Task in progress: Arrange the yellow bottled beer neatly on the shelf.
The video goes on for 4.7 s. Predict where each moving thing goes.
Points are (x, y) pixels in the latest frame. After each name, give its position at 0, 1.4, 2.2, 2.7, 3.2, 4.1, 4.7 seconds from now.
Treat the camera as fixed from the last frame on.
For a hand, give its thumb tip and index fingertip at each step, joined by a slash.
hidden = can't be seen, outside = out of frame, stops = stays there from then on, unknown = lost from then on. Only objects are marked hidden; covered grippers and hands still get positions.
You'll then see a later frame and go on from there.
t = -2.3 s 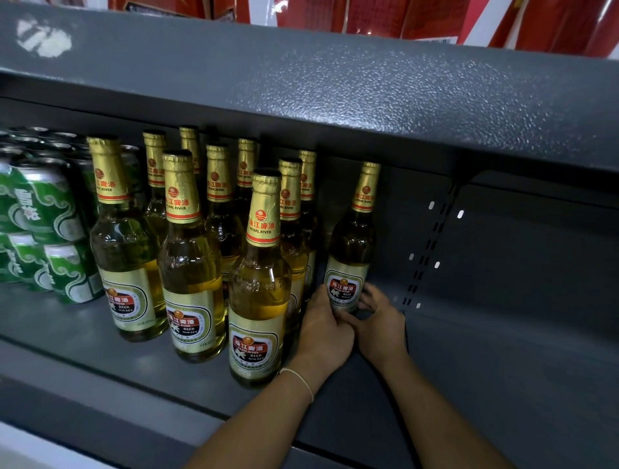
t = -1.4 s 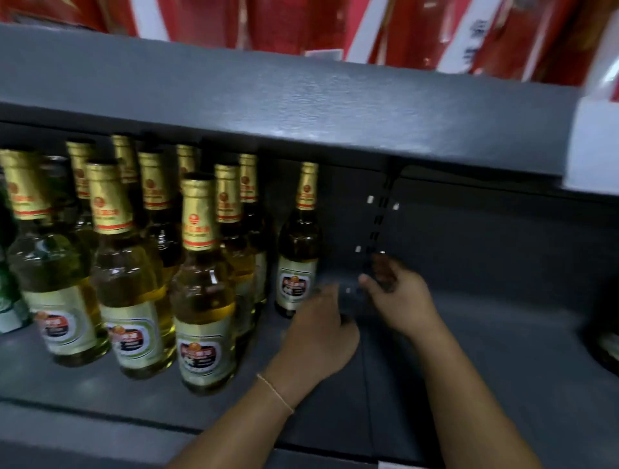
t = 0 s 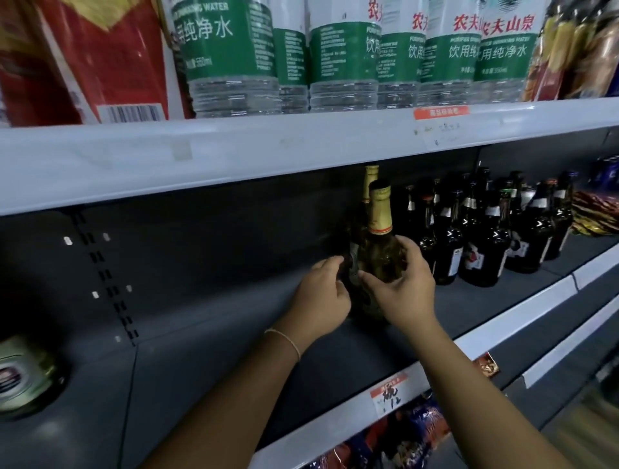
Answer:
yellow beer bottle with gold foil neck: (380, 261) outside outside outside outside outside outside
left hand: (340, 280)/(342, 253) outside outside outside outside outside outside
right hand: (358, 274)/(391, 240) outside outside outside/(19, 399) outside outside outside

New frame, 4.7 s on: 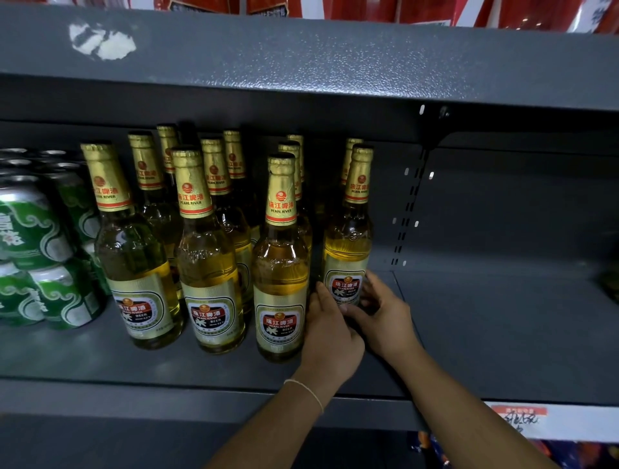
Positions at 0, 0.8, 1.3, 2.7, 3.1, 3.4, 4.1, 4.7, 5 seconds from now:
yellow beer bottle with gold foil neck: hidden outside outside (568, 267) (463, 276) (406, 279) (361, 271) (356, 266) (353, 268)
left hand: (348, 321)/(315, 275) (413, 324)/(397, 285) outside (529, 262)/(529, 235) (428, 278)/(433, 246) (377, 302)/(383, 259) (342, 322)/(346, 276) (344, 344)/(333, 280) (337, 356)/(340, 295)
right hand: (340, 310)/(352, 270) (419, 265)/(422, 252) outside (571, 288)/(592, 236) (457, 305)/(474, 242) (395, 311)/(434, 249) (344, 289)/(366, 235) (352, 312)/(384, 250) (350, 333)/(372, 284)

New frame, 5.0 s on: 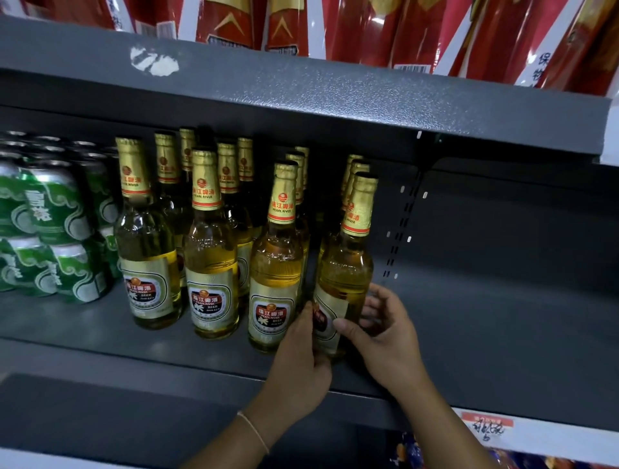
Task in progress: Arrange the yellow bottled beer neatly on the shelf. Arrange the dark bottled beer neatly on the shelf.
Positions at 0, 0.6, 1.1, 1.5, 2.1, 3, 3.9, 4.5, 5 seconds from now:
dark beer bottle with red cap: outside outside outside outside outside outside outside outside (496, 275)
left hand: (320, 350)/(328, 294) (323, 355)/(305, 298) (319, 357)/(304, 306) (321, 355)/(308, 305) (322, 356)/(306, 305) (523, 336)/(520, 293) outside outside (535, 303)/(491, 268)
right hand: (334, 329)/(359, 288) (333, 351)/(349, 302) (332, 351)/(342, 299) (331, 353)/(344, 299) (330, 354)/(344, 300) (559, 313)/(564, 296) outside outside (504, 235)/(513, 231)

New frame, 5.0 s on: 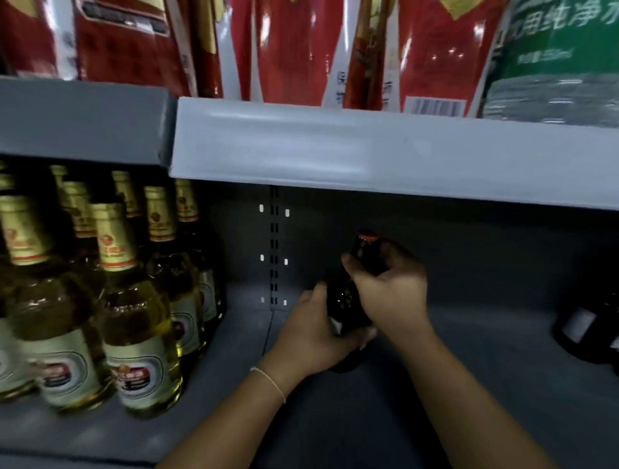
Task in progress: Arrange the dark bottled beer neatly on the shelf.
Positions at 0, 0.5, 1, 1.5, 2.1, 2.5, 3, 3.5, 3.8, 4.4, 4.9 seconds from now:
dark beer bottle with red cap: (352, 300) (298, 293) (300, 289) (308, 286) (306, 284) (307, 282) (307, 282) (302, 279) stops
left hand: (376, 334)/(347, 292) (317, 318)/(297, 285) (298, 313)/(286, 279) (288, 308)/(287, 291) (279, 327)/(292, 298) (284, 328)/(296, 299) (282, 327)/(295, 297) (288, 298)/(294, 284) (396, 287)/(397, 273) outside outside
right hand: (345, 255)/(354, 250) (294, 247)/(313, 249) (309, 299)/(312, 272) (299, 326)/(314, 284) (296, 333)/(315, 295) (297, 333)/(317, 296) (295, 330)/(314, 298) (328, 302)/(336, 277) (420, 289)/(431, 265) outside outside

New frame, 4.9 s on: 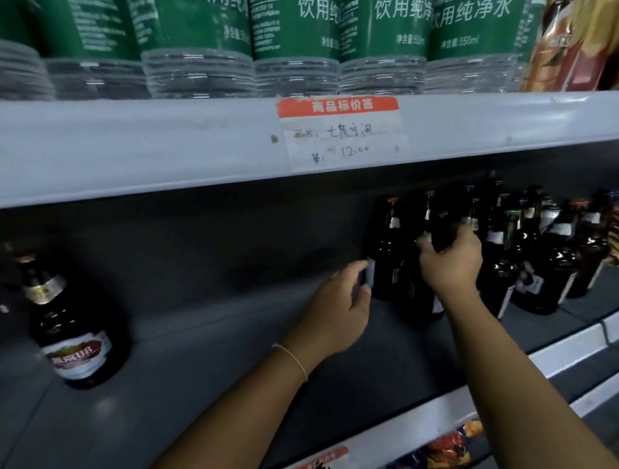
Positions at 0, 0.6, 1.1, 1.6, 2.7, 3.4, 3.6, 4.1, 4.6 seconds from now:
dark beer bottle with blue cap: (431, 271) (266, 320) outside outside (23, 385) (43, 367) (45, 365) (52, 360) (33, 366)
left hand: (367, 282)/(367, 256) (263, 353)/(261, 287) (69, 428)/(59, 351) (17, 453)/(12, 378) (41, 467)/(33, 392) (55, 449)/(38, 378) (55, 448)/(37, 377) (54, 444)/(37, 377) outside
right hand: (418, 237)/(440, 233) (276, 276)/(282, 254) (61, 344)/(31, 325) outside (52, 424)/(77, 371) (73, 416)/(73, 363) (74, 415)/(75, 361) (75, 414)/(89, 357) (85, 377)/(99, 339)

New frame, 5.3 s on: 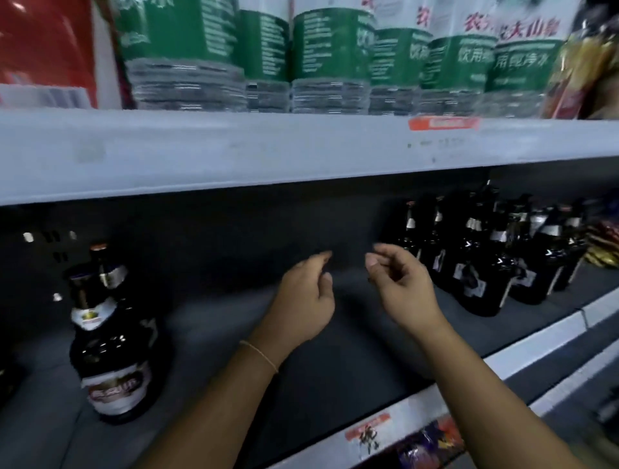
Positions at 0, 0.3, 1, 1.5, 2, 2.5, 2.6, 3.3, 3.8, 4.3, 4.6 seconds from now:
dark beer bottle with red cap: (404, 240) (404, 240) (386, 259) (286, 311) (166, 365) (131, 391) (132, 389) (146, 380) (151, 377) (145, 379) (144, 377)
left hand: (327, 270)/(330, 246) (382, 250)/(382, 225) (372, 264)/(363, 237) (316, 342)/(285, 286) (180, 418)/(124, 356) (125, 453)/(78, 398) (123, 456)/(77, 395) outside/(78, 423) outside/(90, 419) (79, 466)/(89, 413) (79, 464)/(82, 416)
right hand: (370, 263)/(370, 250) (409, 235)/(413, 227) (377, 237)/(384, 230) (271, 274)/(292, 266) (94, 350)/(137, 327) (124, 366)/(114, 352) (140, 375)/(128, 360) outside/(142, 408) outside/(147, 400) outside/(138, 406) outside/(140, 402)

